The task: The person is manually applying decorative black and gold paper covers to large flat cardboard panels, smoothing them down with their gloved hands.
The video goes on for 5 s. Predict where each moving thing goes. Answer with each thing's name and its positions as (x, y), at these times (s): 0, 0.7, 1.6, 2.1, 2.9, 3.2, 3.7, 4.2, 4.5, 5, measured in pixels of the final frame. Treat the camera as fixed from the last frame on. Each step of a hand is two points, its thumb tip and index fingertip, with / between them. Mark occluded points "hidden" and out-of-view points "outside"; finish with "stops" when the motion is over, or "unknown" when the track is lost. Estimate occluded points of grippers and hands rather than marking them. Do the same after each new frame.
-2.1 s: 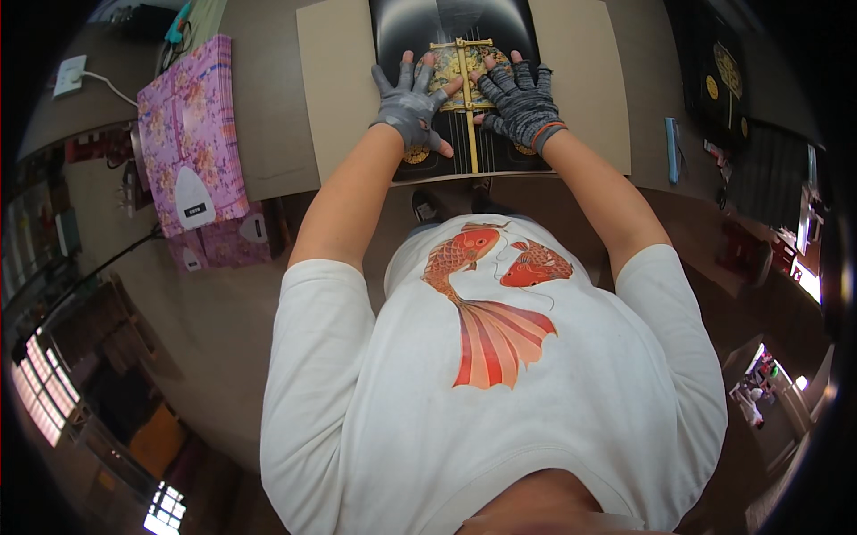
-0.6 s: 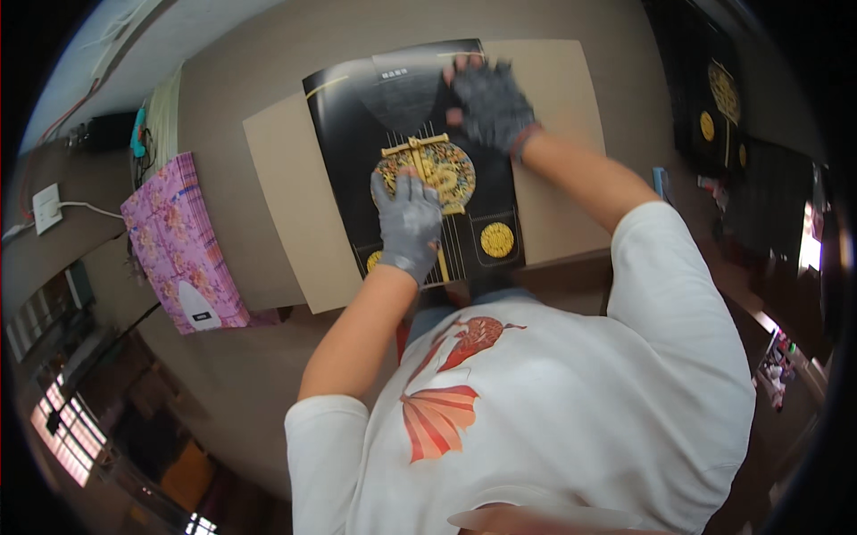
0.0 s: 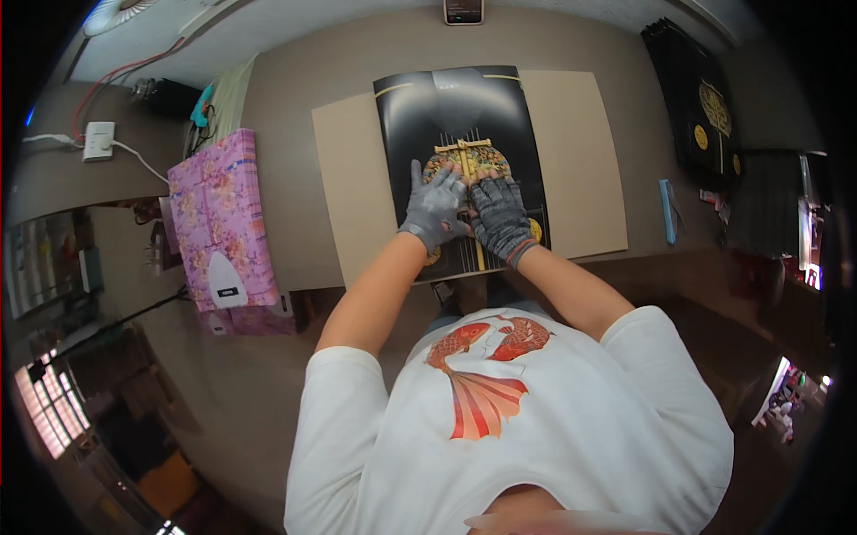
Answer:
black and gold paper cover with tan back: (463, 166) (457, 160) (466, 177) (515, 173) (715, 117) (704, 105) stops
black and gold paper cover with tan back: (576, 160) (576, 160) (576, 160) (576, 160) (576, 160) (472, 171) (466, 165) stops
left hand: (468, 233)/(459, 178) (413, 96)/(391, 59) (419, 261)/(408, 241) (449, 237)/(450, 250) (383, 258)/(348, 240) (374, 274)/(325, 265) (376, 268)/(331, 254) (365, 261)/(327, 253) (345, 255)/(335, 254) (345, 253)/(338, 254)
right hand: (473, 215)/(475, 185) (469, 233)/(470, 197) (511, 248)/(521, 215) (601, 241)/(584, 232) (716, 175)/(716, 174) (706, 165)/(705, 167) (594, 219)/(620, 192) stops

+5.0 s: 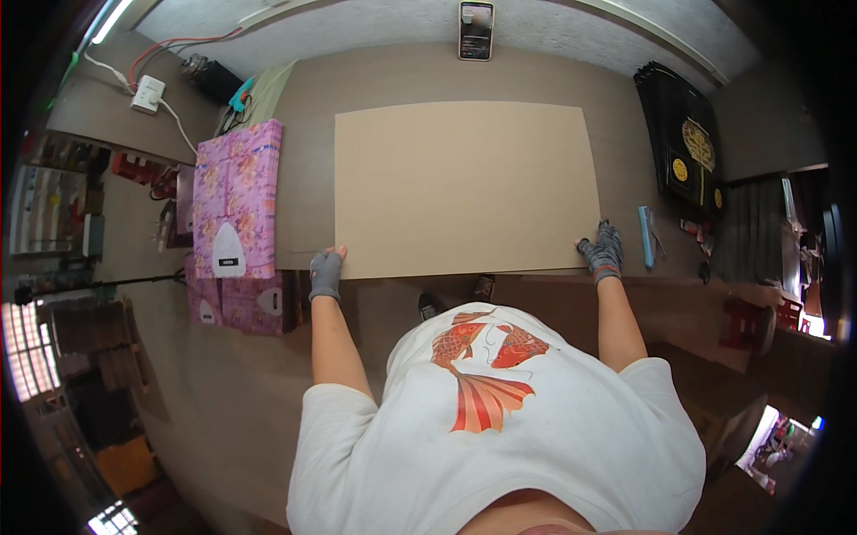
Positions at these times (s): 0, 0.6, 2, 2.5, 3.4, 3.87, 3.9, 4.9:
black and gold paper cover with tan back: (467, 185) (466, 186) (475, 185) (491, 192) (475, 196) stops
left hand: (343, 246)/(337, 248) (341, 245)/(336, 247) (396, 226)/(364, 191) (485, 214)/(468, 156) unknown
right hand: (577, 243)/(606, 220) (577, 243)/(605, 220) (589, 235)/(598, 218) (586, 234)/(602, 209) (590, 230)/(604, 210) (612, 206)/(604, 186) (615, 203)/(603, 179) unknown

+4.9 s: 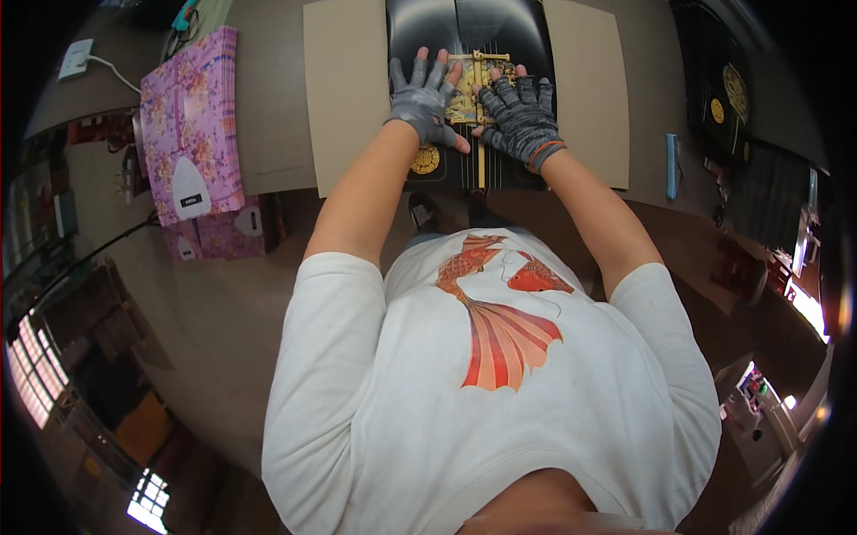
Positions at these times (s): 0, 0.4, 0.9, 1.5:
left hand: (463, 152)/(458, 63) (463, 153)/(462, 66) (462, 154)/(461, 67) (467, 145)/(470, 83)

